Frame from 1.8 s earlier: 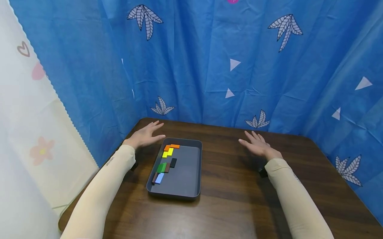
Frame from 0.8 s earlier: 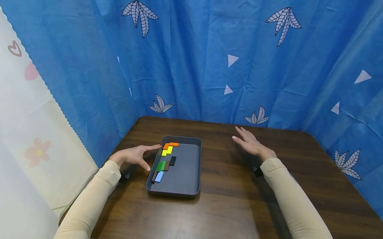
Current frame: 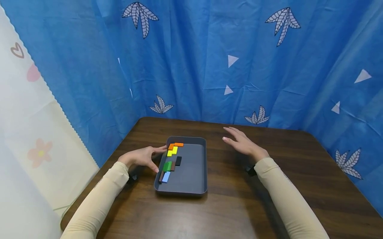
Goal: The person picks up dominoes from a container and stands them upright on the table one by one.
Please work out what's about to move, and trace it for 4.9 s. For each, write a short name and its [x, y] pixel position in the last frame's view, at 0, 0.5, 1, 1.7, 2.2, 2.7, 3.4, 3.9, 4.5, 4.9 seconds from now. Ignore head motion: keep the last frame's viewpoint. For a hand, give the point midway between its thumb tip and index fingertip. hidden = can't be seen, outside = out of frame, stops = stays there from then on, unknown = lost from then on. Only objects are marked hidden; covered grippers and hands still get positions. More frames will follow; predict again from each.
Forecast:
gray rectangular tray: [183, 167] [193, 168] [196, 168] stops
black domino: [178, 161] [178, 161] [178, 161] [178, 161] [191, 161] [195, 160] [196, 156] [199, 155] [216, 146] [226, 141]
left hand: [162, 161] [172, 162] [177, 162] [177, 163] unknown
right hand: [224, 134] [215, 136] [200, 143] [191, 155] [190, 162] [190, 164] [193, 158] [198, 153] [208, 145] [219, 141]

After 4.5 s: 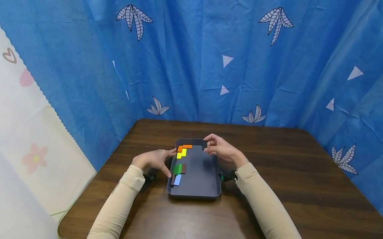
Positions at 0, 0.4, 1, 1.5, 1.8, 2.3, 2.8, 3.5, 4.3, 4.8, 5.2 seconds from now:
black domino: [205, 145] [216, 142] [226, 140] [229, 140] [231, 140] [236, 144] [237, 147] [234, 151] stops
right hand: [204, 146] [215, 142] [227, 137] [232, 143] [233, 143] [233, 145] [236, 150] [233, 154] [233, 154] [236, 151] [232, 136]

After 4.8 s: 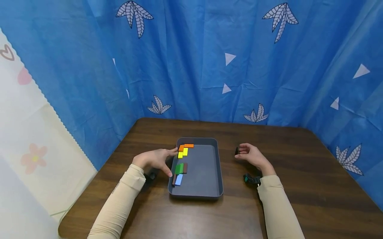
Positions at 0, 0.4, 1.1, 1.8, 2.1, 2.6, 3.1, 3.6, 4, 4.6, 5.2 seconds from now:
right hand: [239, 151] [234, 135] [199, 132] [191, 143] [191, 145] [191, 147] [190, 148] stops

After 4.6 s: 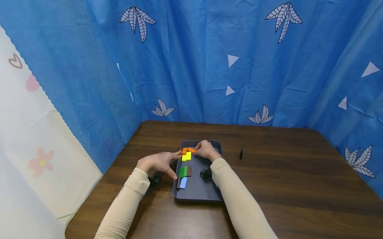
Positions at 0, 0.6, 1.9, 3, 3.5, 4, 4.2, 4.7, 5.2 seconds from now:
orange domino: [191, 150] [194, 150] [200, 147] [211, 140] [219, 138] [229, 138] [233, 138] [242, 140] [247, 143]
right hand: [194, 155] [195, 153] [203, 148] [214, 140] [222, 134] [229, 133] [234, 133] [243, 137] [248, 140]

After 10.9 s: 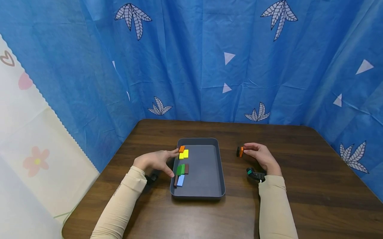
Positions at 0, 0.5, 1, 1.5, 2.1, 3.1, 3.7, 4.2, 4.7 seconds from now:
right hand: [245, 149] [249, 139] [230, 132] [209, 133] [190, 137] [185, 148] [186, 152] stops

